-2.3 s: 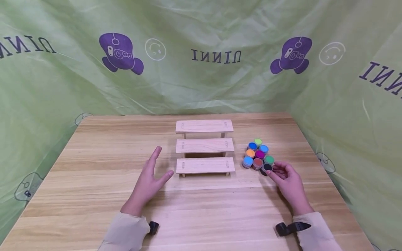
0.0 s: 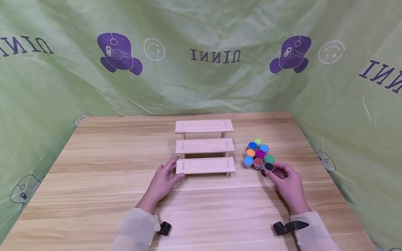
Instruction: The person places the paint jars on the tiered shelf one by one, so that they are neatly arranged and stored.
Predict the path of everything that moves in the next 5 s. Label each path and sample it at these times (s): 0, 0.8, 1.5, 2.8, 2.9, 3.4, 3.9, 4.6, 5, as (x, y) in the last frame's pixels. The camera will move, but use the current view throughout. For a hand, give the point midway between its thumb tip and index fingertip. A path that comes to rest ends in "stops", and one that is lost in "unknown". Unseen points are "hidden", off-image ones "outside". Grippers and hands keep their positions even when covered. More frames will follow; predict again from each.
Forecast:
black paint jar: (268, 168) (260, 163) (244, 153) (226, 140) (224, 139) (213, 135) (201, 134) (191, 129) (187, 125)
right hand: (271, 168) (262, 164) (245, 154) (227, 140) (225, 140) (213, 136) (201, 134) (191, 129) (186, 125)

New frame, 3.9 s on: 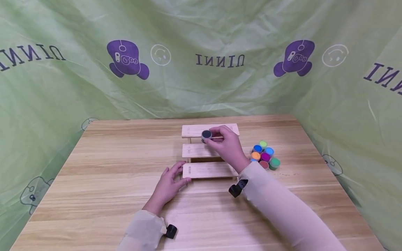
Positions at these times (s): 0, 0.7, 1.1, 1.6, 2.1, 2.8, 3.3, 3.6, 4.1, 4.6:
black paint jar: (207, 136) (197, 131) (193, 128) (189, 126) stops
right hand: (207, 136) (196, 131) (191, 128) (189, 126) (189, 126) (196, 126) (202, 130) (206, 132) (216, 136) (223, 140)

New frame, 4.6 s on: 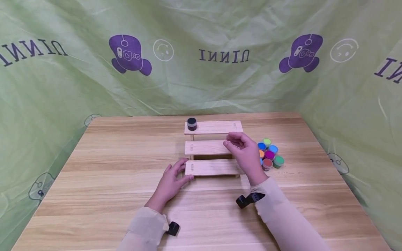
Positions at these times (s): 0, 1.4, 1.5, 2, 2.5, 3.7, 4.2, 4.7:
right hand: (226, 138) (245, 151) (247, 151) (255, 153) (259, 156) (280, 153) stops

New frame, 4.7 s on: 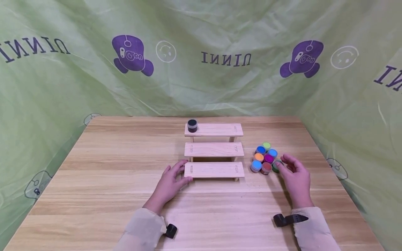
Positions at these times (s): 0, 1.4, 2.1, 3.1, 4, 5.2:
green paint jar: (276, 166) (278, 166) (279, 165) (280, 162) (272, 158) (256, 148)
right hand: (282, 158) (279, 164) (281, 162) (282, 158) (273, 155) (256, 145)

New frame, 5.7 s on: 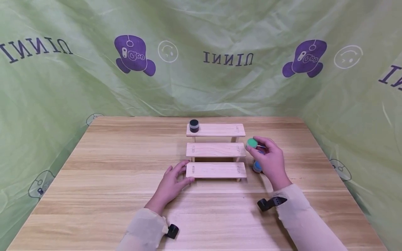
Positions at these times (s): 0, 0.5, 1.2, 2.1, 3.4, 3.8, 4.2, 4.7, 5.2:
green paint jar: (251, 144) (245, 141) (236, 136) (226, 128) (219, 125) stops
right hand: (250, 142) (244, 138) (235, 134) (224, 127) (217, 123) (216, 122) (216, 123) (218, 123) (224, 126)

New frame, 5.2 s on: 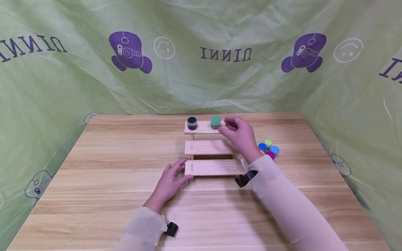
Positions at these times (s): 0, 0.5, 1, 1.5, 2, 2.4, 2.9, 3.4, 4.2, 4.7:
right hand: (222, 123) (227, 126) (234, 126) (242, 129) (252, 132) (262, 134) (272, 136) (279, 140) (279, 146) (277, 148)

